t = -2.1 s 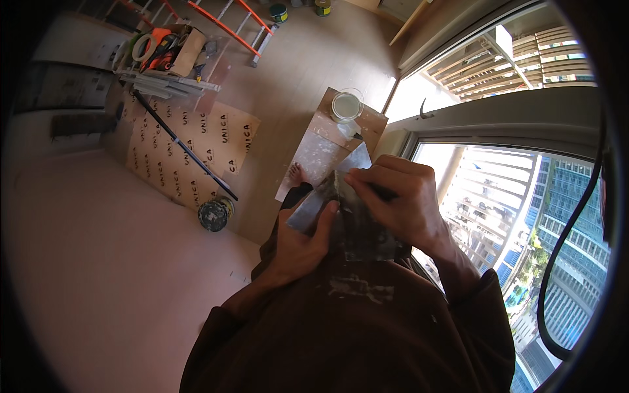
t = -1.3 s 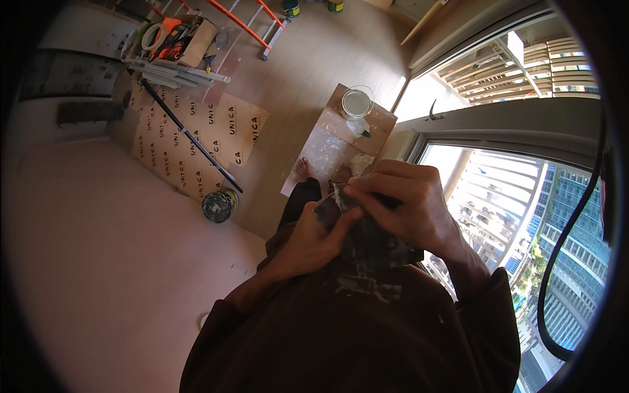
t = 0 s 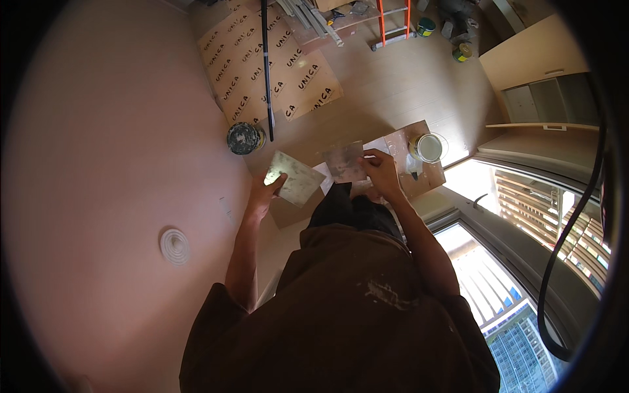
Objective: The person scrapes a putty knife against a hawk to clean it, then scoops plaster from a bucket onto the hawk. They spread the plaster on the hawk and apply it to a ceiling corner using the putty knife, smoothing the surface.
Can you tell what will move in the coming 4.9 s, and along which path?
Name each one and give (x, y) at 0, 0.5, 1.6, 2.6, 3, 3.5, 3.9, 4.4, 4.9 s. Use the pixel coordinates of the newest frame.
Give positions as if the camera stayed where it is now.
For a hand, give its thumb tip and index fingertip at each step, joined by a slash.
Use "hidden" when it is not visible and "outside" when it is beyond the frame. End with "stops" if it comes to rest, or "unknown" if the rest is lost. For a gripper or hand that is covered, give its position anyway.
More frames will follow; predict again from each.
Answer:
wide metal plastering blade: (295, 179) (319, 162) (287, 139) (268, 139) (317, 150) (254, 93) (291, 135) (316, 133) (318, 130)
wide metal plastering blade: (345, 162) (342, 189) (373, 159) (393, 174) (400, 169) (387, 182) (393, 164) (374, 182) (417, 188)
left hand: (285, 174)/(282, 172) (311, 157)/(307, 154) (270, 137)/(272, 135) (273, 128)/(298, 116) (294, 142)/(291, 129) (252, 113)/(248, 110) (274, 156)/(276, 156) (304, 172)/(312, 157) (318, 159)/(296, 124)
right hand: (360, 161)/(363, 155) (356, 176)/(353, 172) (378, 148)/(380, 140) (416, 148)/(405, 143) (424, 150)/(412, 145) (402, 164)/(394, 160) (409, 152)/(402, 146) (391, 155)/(382, 154) (442, 162)/(444, 144)

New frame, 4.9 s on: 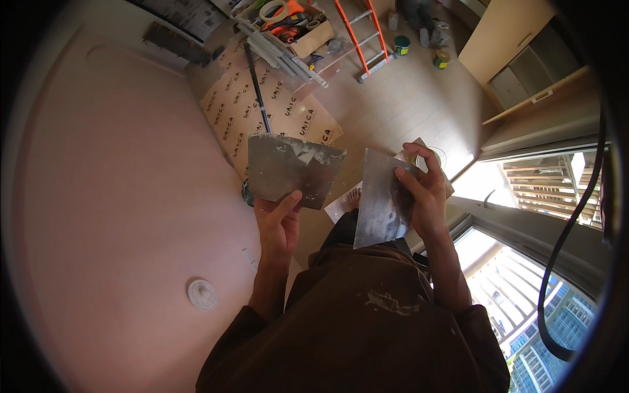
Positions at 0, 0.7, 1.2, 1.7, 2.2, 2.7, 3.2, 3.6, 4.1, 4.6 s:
wide metal plastering blade: (293, 171) (337, 197) (360, 211) (369, 228) (359, 241) (364, 247) (365, 249) (366, 254) (360, 256) (379, 248)
wide metal plastering blade: (384, 199) (406, 218) (427, 231) (434, 240) (432, 248) (437, 251) (440, 256) (442, 260) (422, 271) (432, 271)
left hand: (296, 194)/(276, 169) (340, 222)/(333, 186) (362, 226)/(352, 182) (371, 260)/(365, 202) (358, 289)/(375, 237) (365, 290)/(383, 244) (360, 290)/(382, 254) (354, 286)/(376, 258) (362, 284)/(383, 259) (387, 258)/(403, 243)
right hand: (401, 171)/(400, 154) (416, 188)/(419, 176) (433, 195)/(436, 181) (440, 203)/(442, 191) (438, 208)/(438, 198) (444, 211)/(445, 201) (445, 214)/(446, 208) (441, 222)/(444, 213) (420, 234)/(422, 227) (433, 233)/(435, 224)

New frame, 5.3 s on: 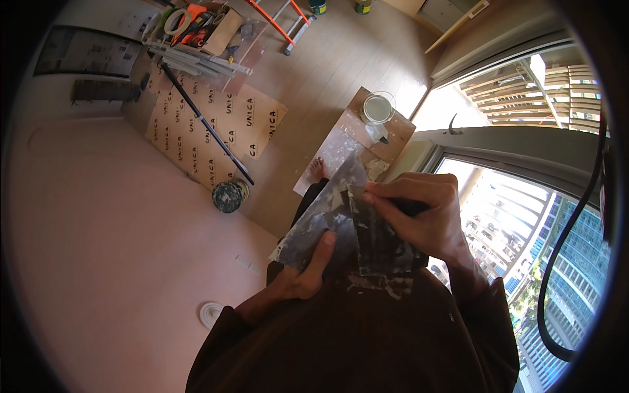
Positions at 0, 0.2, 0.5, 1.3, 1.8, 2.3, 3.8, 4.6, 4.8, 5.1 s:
wide metal plastering blade: (322, 218) (324, 218) (325, 216) (337, 216) (339, 216) (333, 217) (344, 223) (349, 215) (345, 213) (343, 210)
wide metal plastering blade: (385, 236) (386, 235) (387, 232) (398, 237) (402, 233) (395, 233) (393, 242) (391, 239) stops
left hand: (327, 236)/(344, 213) (329, 236)/(342, 214) (331, 230)/(342, 211) (345, 231)/(358, 211) (351, 231)/(359, 211) (345, 229)/(353, 206) (347, 238)/(352, 218) (356, 226)/(359, 192) (354, 222)/(359, 194) (351, 220)/(355, 194)
right hand: (377, 196)/(376, 188) (377, 195)/(376, 188) (377, 192)/(375, 184) (393, 194)/(394, 188) (391, 195)/(392, 187) (386, 191)/(385, 183) (390, 207)/(398, 211) (386, 201)/(397, 207) (383, 198)/(395, 203) (383, 195)/(393, 197)

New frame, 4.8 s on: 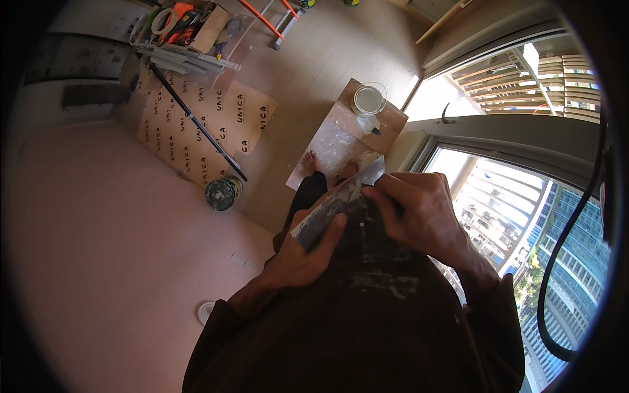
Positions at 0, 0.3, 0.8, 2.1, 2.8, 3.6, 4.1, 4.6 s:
wide metal plastering blade: (334, 208) (332, 205) (327, 207) (333, 204) (331, 199) (352, 197) (351, 200) (346, 196)
wide metal plastering blade: (385, 232) (385, 229) (377, 229) (371, 234) (375, 236) (391, 225) (391, 225) (398, 221)
left hand: (343, 218)/(349, 188) (340, 215)/(345, 187) (336, 219)/(341, 197) (348, 218)/(348, 194) (347, 214)/(346, 196) (363, 212)/(364, 181) (365, 212)/(366, 187) (365, 205)/(362, 177)
right hand: (373, 191)/(386, 196) (373, 187)/(384, 190) (367, 184)/(376, 186) (368, 191)/(377, 196) (364, 191)/(376, 196) (389, 185)/(401, 192) (379, 191)/(393, 193) (388, 182)/(398, 184)

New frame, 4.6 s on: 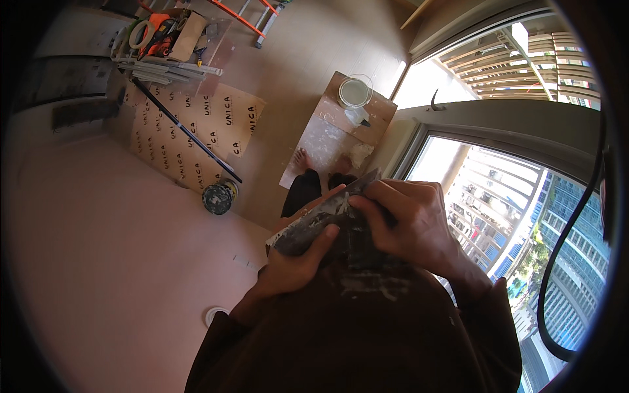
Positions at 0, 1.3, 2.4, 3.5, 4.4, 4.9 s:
wide metal plastering blade: (319, 218) (317, 228) (328, 245) (330, 218) (333, 238) (324, 237)
wide metal plastering blade: (374, 242) (371, 243) (367, 278) (386, 251) (387, 261) (368, 268)
left hand: (339, 227)/(336, 195) (335, 229)/(338, 202) (363, 256)/(363, 235) (333, 229)/(334, 206) (345, 252)/(352, 240) (342, 253)/(349, 237)
right hand: (361, 201)/(373, 203) (357, 205)/(368, 207) (347, 233)/(361, 234) (383, 210)/(390, 208) (376, 226)/(386, 227) (372, 245)/(369, 240)

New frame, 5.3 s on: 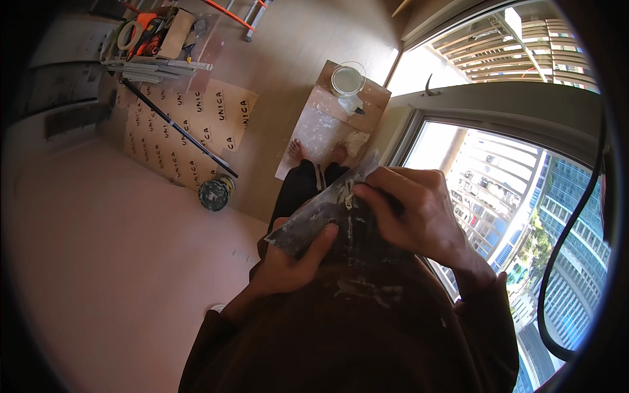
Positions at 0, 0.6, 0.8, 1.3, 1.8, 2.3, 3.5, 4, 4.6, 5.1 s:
wide metal plastering blade: (319, 211) (307, 161) (249, 146) (255, 161) (285, 187) (310, 156) (311, 94) (311, 83) (312, 85) (316, 85)
wide metal plastering blade: (375, 236) (348, 188) (336, 177) (309, 149) (338, 159) (310, 134) (304, 76) (303, 66) (291, 76) (300, 75)
small narrow putty knife: (356, 109) (356, 109) (356, 109) (356, 109) (356, 109) (356, 109) (363, 111) (374, 102) (341, 82) (323, 86)
left hand: (332, 230)/(335, 204) (305, 197)/(325, 165) (249, 157)/(238, 134) (245, 165)/(240, 158) (276, 162)/(277, 167) (303, 139)/(304, 147) (299, 83)/(301, 81) (299, 74)/(301, 74) (301, 83)/(297, 82) (311, 84)/(293, 68)
right hand: (365, 192)/(376, 191) (356, 159)/(351, 148) (355, 156)/(353, 146) (320, 135)/(321, 130) (338, 149)/(339, 146) (350, 129)/(351, 131) (367, 119)/(366, 117) (378, 111)/(380, 110) (350, 81)/(349, 77) (330, 82)/(328, 82)

